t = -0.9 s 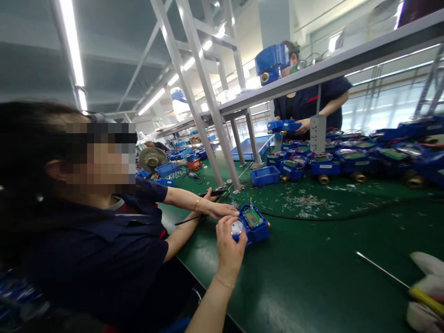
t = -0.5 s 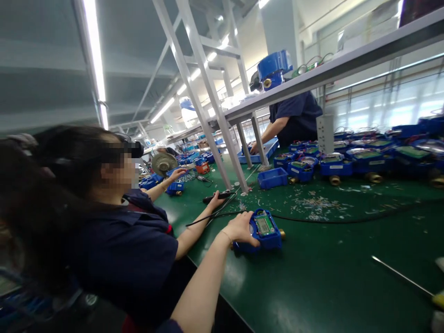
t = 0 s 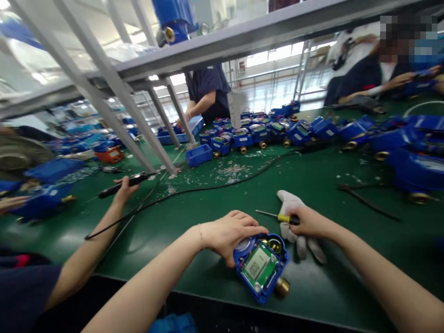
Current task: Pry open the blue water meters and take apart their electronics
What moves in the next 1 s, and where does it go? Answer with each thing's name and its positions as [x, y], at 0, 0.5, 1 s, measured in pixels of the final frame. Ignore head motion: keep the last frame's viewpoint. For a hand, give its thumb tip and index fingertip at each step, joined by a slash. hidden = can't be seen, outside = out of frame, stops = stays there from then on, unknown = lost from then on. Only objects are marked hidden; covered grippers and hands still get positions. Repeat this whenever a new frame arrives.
blue water meter with exposed circuit board: [260, 265] [260, 266] [257, 253]
yellow and black screwdriver: hidden [331, 198] [290, 260]
white work glove: hidden [328, 225] [303, 298]
left hand: [235, 266]/[270, 233] [236, 257]/[275, 237] [280, 262]/[286, 248]

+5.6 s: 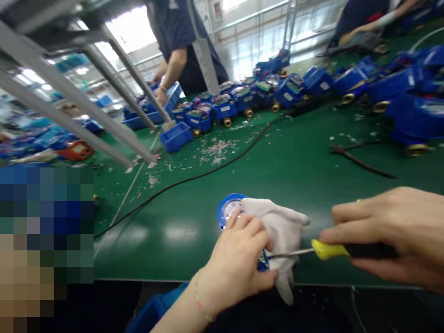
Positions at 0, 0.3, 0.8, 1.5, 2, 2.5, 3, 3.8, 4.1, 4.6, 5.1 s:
blue water meter with exposed circuit board: [243, 233] [244, 232] [245, 235] [242, 221] [242, 221] [245, 222] [243, 232] [243, 229] stops
yellow and black screwdriver: [327, 249] [332, 259] [314, 250] [320, 251] [318, 250] [318, 248] [304, 241] [310, 247] [310, 247] [323, 255] [326, 257]
white work glove: [277, 235] [279, 239] [279, 238] [284, 225] [285, 227] [285, 228] [279, 238] [282, 241] [283, 243] [279, 228] [280, 226]
left hand: [274, 271]/[271, 252] [270, 268]/[272, 253] [264, 267]/[273, 248] [271, 233]/[269, 246] [272, 233]/[268, 247] [280, 236]/[274, 246] [270, 286]/[270, 254] [277, 286]/[290, 241] [278, 279]/[287, 242] [279, 242]/[287, 236] [281, 234]/[287, 234]
right hand: [348, 246]/[327, 248] [363, 266]/[361, 269] [342, 252]/[340, 252] [351, 249]/[329, 244] [344, 246]/[329, 243] [342, 244]/[326, 238] [330, 235]/[332, 236] [338, 244]/[339, 246] [333, 246]/[331, 243] [346, 251]/[335, 247] [344, 251]/[338, 246]

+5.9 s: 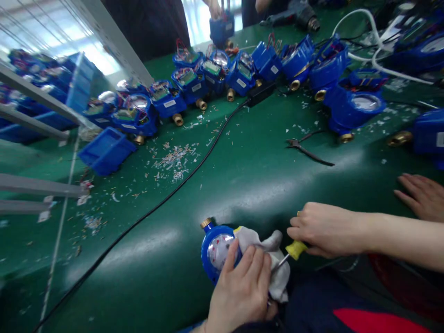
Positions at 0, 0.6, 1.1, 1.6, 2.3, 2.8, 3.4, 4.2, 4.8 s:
blue water meter with exposed circuit board: [229, 265] [231, 284] [234, 279] [232, 276] [235, 280] [236, 276] [233, 276] [233, 274] [236, 270]
yellow and black screwdriver: [293, 252] [284, 230] [307, 219] [303, 219] [255, 252] [320, 279] [291, 288] [283, 268] [288, 259]
white work glove: [269, 259] [271, 268] [285, 248] [283, 251] [268, 285] [274, 285] [270, 284] [269, 283] [272, 272]
left hand: [277, 283]/[271, 256] [256, 302]/[227, 281] [247, 330]/[228, 279] [242, 332]/[227, 279] [254, 320]/[246, 265] [259, 327]/[249, 270] [257, 317]/[247, 267] [251, 317]/[245, 278] [261, 312]/[252, 251]
right hand: [312, 243]/[305, 239] [272, 264]/[281, 249] [291, 244]/[296, 233] [287, 248]/[294, 236] [270, 275]/[258, 269] [321, 298]/[338, 280] [317, 296]/[327, 311] [292, 274]/[300, 266] [292, 267]/[299, 252]

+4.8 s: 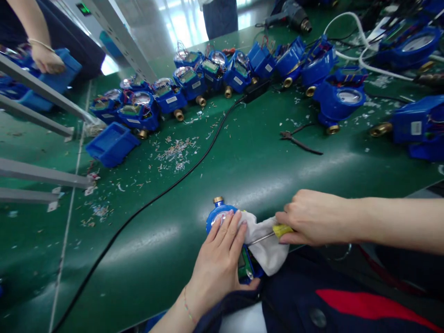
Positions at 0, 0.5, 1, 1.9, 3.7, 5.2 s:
blue water meter with exposed circuit board: [233, 242] [225, 243] [223, 245] [220, 252] [220, 245] [213, 248]
yellow and black screwdriver: [277, 231] [278, 232] [280, 237] [268, 240] hidden [276, 244]
white work glove: [264, 241] [258, 237] [257, 240] [256, 255] [256, 236] [249, 232]
left hand: [255, 275]/[246, 225] [252, 270]/[244, 230] [248, 277]/[242, 235] [257, 282]/[254, 251] [250, 271]/[248, 247] [245, 269]/[243, 248]
right hand: [281, 237]/[287, 225] [283, 237]/[287, 225] [291, 235]/[302, 236] [268, 265]/[265, 259] unknown

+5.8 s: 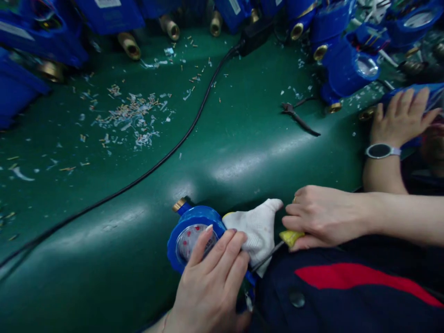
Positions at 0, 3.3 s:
blue water meter with exposed circuit board: [208, 256] [216, 270]
yellow and black screwdriver: [288, 240] [245, 198]
white work glove: [255, 230] [249, 238]
left hand: [250, 280]/[251, 253] [221, 284]/[212, 257]
right hand: [288, 247]/[298, 229] [237, 228]/[236, 219]

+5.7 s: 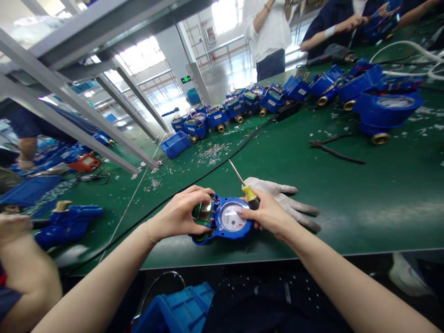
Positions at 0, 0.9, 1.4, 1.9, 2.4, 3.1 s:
blue water meter with exposed circuit board: [221, 219] [218, 219] [220, 219] [214, 214] [212, 214] [212, 218]
left hand: [210, 225]/[210, 210] [217, 226]/[208, 212] [216, 223]/[203, 217] [204, 217]/[194, 185] [212, 219]/[204, 181] [210, 223]/[205, 195]

